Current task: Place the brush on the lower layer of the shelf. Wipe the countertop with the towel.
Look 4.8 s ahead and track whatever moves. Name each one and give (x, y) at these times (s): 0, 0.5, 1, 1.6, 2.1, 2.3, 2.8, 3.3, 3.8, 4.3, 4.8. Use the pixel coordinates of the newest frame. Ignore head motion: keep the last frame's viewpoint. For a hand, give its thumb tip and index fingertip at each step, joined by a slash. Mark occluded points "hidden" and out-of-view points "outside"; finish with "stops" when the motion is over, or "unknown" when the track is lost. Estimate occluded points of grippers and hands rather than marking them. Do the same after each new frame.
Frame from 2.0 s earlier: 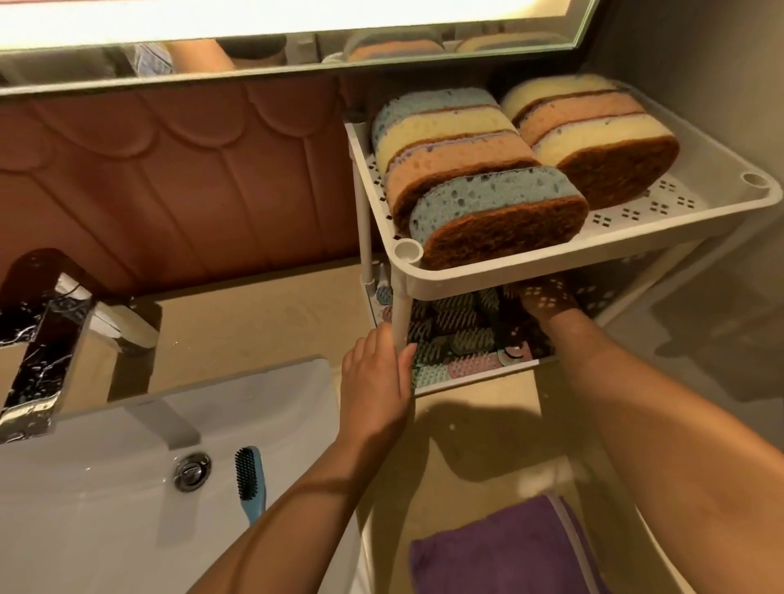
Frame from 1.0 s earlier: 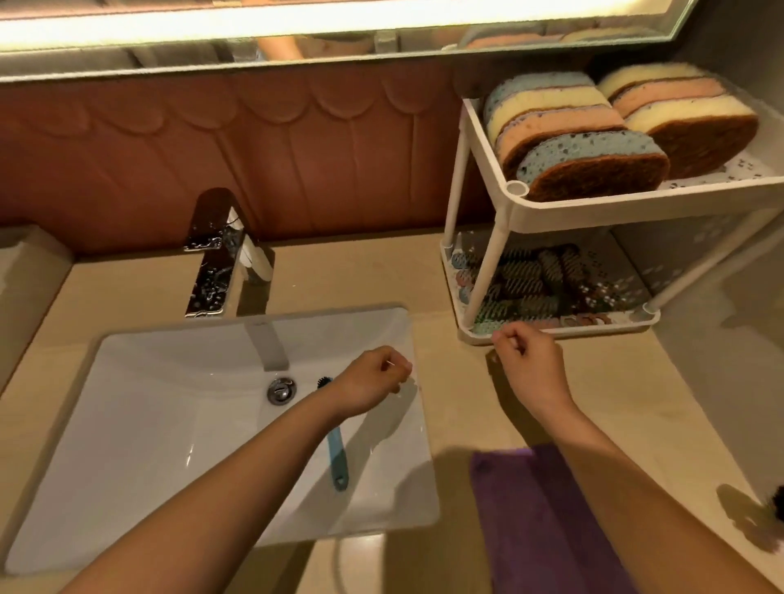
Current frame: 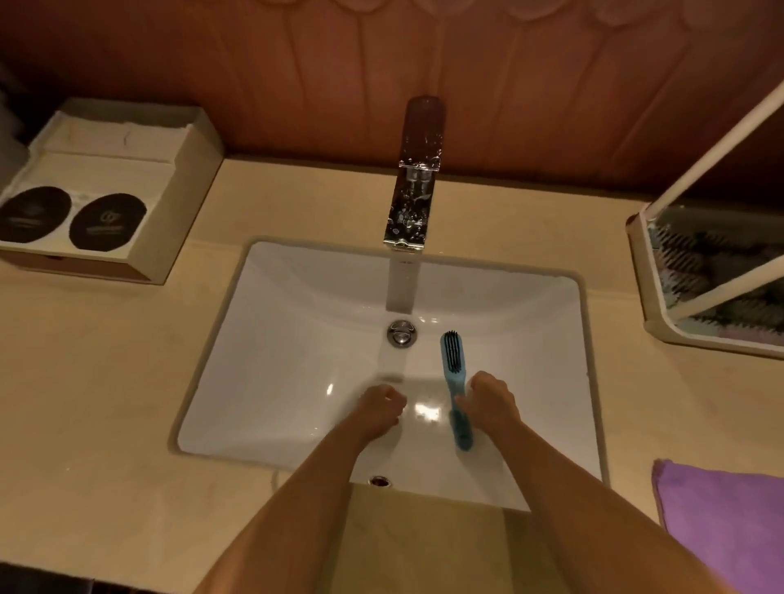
blue brush with black bristles: (457, 391) (450, 387) (454, 360) (557, 340) (765, 334) outside outside outside outside outside outside
folded purple towel: (729, 527) (729, 527) (729, 527) (729, 527) (729, 527) (729, 527) (729, 527) (729, 527) (729, 527) (729, 527) (736, 564)
left hand: (404, 397)/(405, 405) (402, 402)/(404, 405) (428, 401)/(428, 391) (518, 376)/(533, 361) (740, 362)/(736, 362) outside/(749, 250) outside/(776, 249) outside/(772, 249) outside/(766, 243) (761, 310)/(716, 276) (747, 530)/(719, 494)
right hand: (458, 396)/(472, 393) (449, 388)/(459, 372) (441, 367)/(456, 351) (547, 337)/(558, 313) (755, 334)/(763, 325) outside outside outside outside outside (754, 560)/(766, 506)

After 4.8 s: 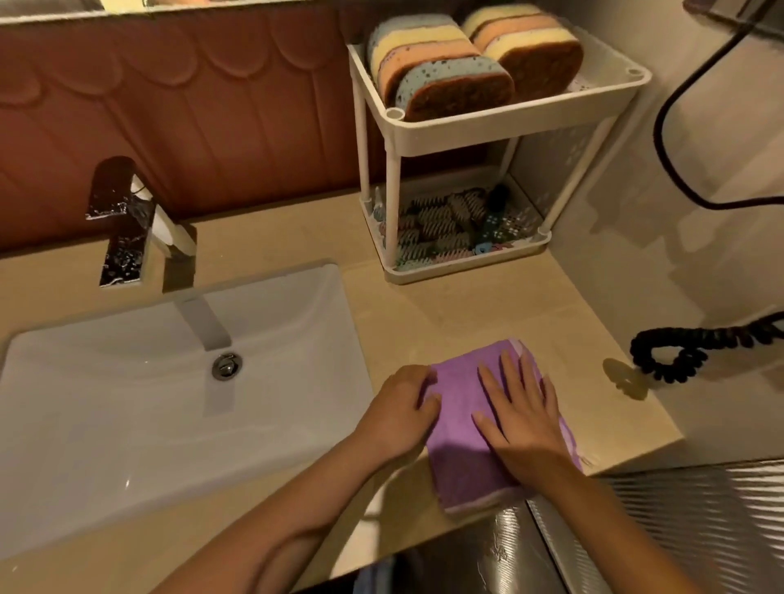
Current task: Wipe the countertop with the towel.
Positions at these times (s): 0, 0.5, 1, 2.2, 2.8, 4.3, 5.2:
folded purple towel: (492, 424) (469, 402) (426, 332) (328, 504) (121, 579) outside outside
left hand: (440, 390)/(437, 375) (449, 410)/(428, 387) (405, 322)/(395, 292) (287, 526)/(279, 458) outside/(48, 547) outside outside
right hand: (478, 411)/(486, 371) (459, 375)/(470, 355) (411, 319)/(425, 286) (311, 557)/(321, 459) outside/(35, 569) outside outside

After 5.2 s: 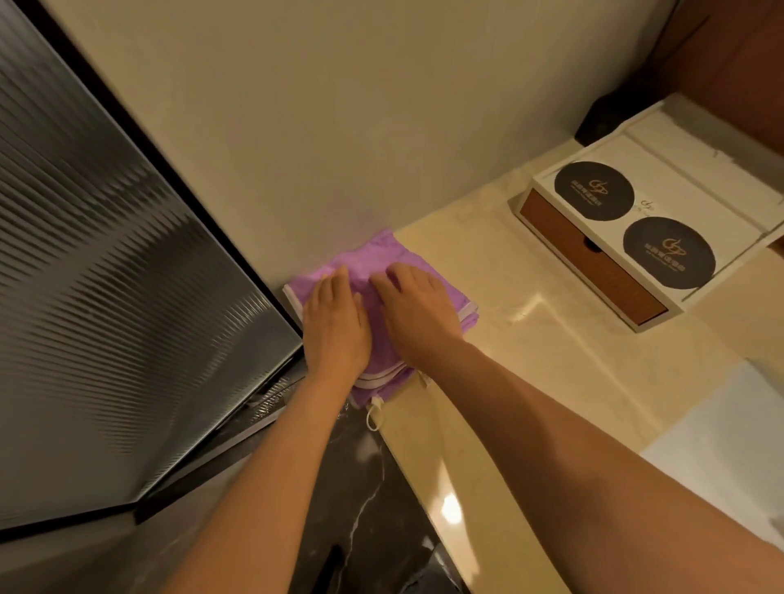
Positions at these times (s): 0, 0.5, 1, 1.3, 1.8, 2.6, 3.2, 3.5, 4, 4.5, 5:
folded purple towel: (377, 318) (380, 316) (409, 310) (447, 283) (497, 309) (559, 440) (612, 434) (662, 433) (720, 388) (769, 338) outside
left hand: (353, 298)/(341, 273) (370, 299)/(345, 265) (403, 295)/(385, 259) (443, 269)/(425, 242) (487, 299)/(479, 272) (555, 438)/(528, 391) (627, 434)/(622, 383) (686, 429)/(673, 374) (728, 381)/(711, 345) outside outside
right hand: (386, 308)/(386, 304) (382, 289)/(371, 251) (410, 287)/(410, 248) (452, 258)/(452, 222) (510, 288)/(519, 249) (633, 442)/(665, 424) (696, 422)/(711, 430) (756, 414)/(770, 423) outside outside outside

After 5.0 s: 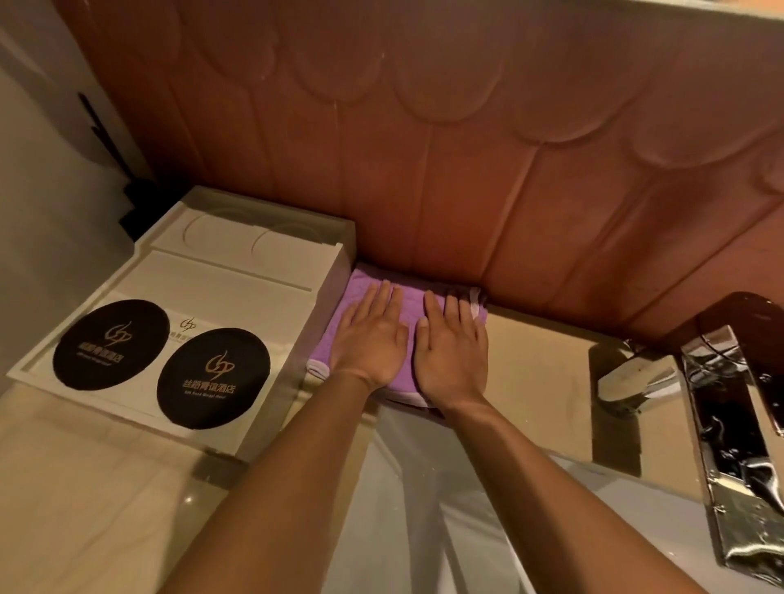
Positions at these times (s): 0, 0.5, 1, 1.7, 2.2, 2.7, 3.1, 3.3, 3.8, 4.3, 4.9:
folded purple towel: (402, 339) (436, 354) (504, 396) (575, 456) (731, 498) (721, 455) (746, 437) (730, 432) outside outside outside
left hand: (400, 314)/(395, 277) (438, 334)/(429, 292) (500, 379)/(501, 330) (568, 506)/(570, 421) (745, 524)/(693, 455) (722, 471)/(672, 439) (782, 434)/(722, 365) (754, 419)/(696, 380) outside/(772, 470) outside outside
right hand: (427, 317)/(430, 288) (453, 339)/(464, 303) (524, 385)/(539, 348) (584, 504)/(610, 461) outside/(736, 456) (744, 445)/(747, 403) (766, 417)/(737, 390) (756, 417)/(730, 398) outside outside outside

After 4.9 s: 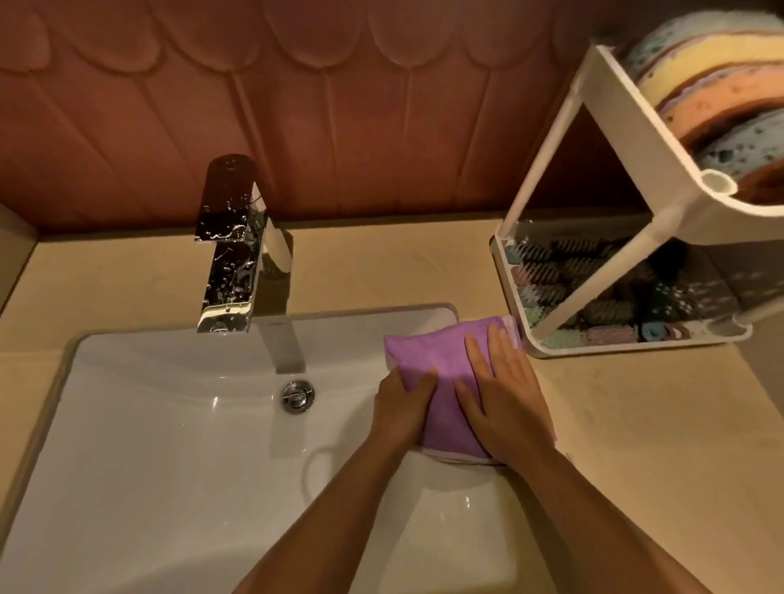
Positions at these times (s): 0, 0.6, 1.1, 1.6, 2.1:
folded purple towel: (466, 389) (548, 464) (569, 462) (631, 522) (683, 588)
left hand: (440, 366)/(429, 366) (514, 452)/(468, 414) (555, 441)/(517, 404) (611, 514)/(569, 449) (615, 556)/(601, 491)
right hand: (455, 371)/(472, 341) (567, 445)/(558, 382) (575, 429)/(582, 396) (629, 487)/(629, 441) (664, 542)/(647, 468)

